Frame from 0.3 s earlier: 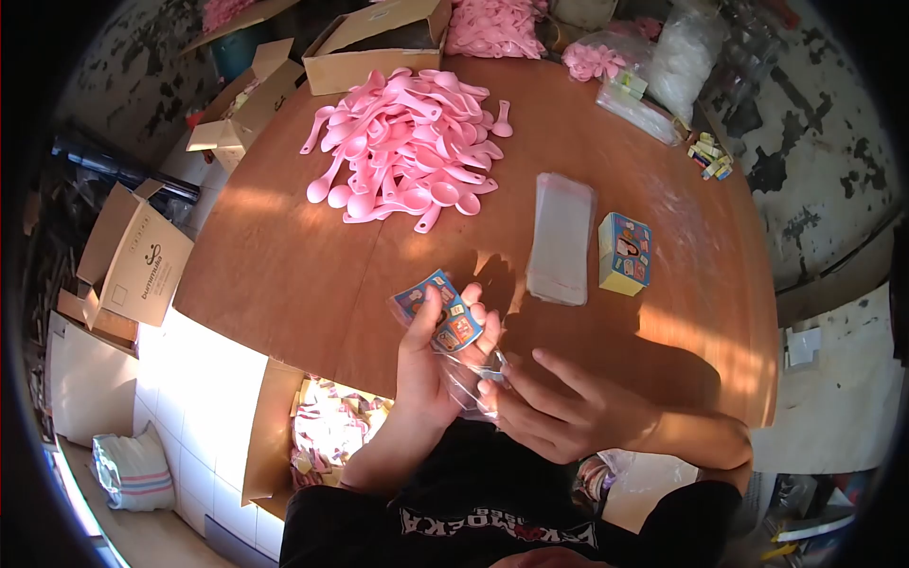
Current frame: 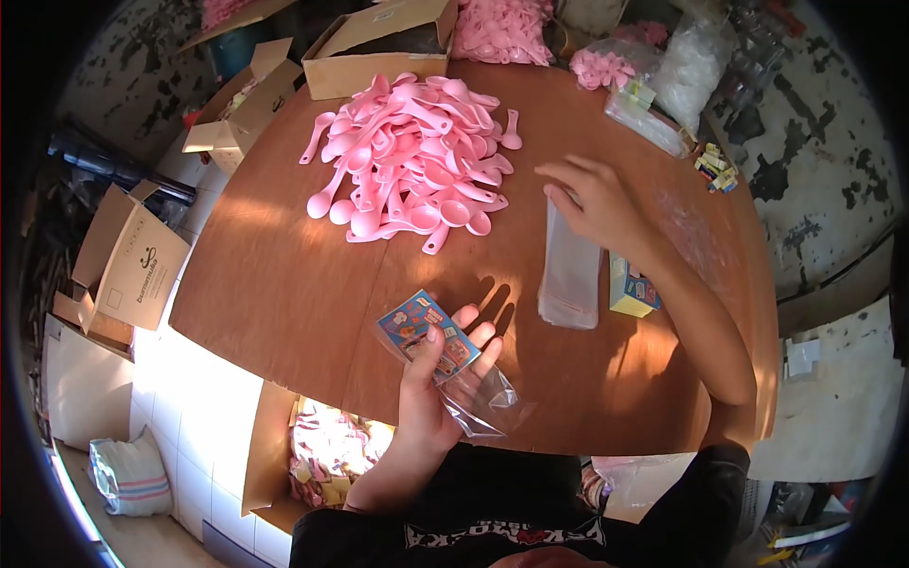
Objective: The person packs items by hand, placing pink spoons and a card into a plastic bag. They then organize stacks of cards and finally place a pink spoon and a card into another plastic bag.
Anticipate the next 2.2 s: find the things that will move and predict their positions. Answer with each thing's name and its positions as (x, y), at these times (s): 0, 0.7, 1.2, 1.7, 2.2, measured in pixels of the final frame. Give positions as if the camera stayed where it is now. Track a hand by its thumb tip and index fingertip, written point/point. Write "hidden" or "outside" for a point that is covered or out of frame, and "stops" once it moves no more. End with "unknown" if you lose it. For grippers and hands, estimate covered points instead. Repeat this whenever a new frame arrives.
clear plastic bag: (457, 373) (458, 374) (503, 390) (554, 397) (634, 367)
blue printed card: (426, 338) (420, 342) (468, 363) (517, 364) hidden
pink plastic spoon: (511, 131) (611, 208) (593, 462) (591, 437) (663, 397)
left hand: (426, 331)/(441, 304) (413, 328)/(434, 310) (446, 341)/(472, 328) (538, 364)/(561, 338) (609, 394)/(563, 310)
right hand: (555, 192)/(543, 171) (629, 208)/(625, 193) (623, 462)/(619, 470) (609, 435)/(612, 433) (668, 367)/(664, 351)

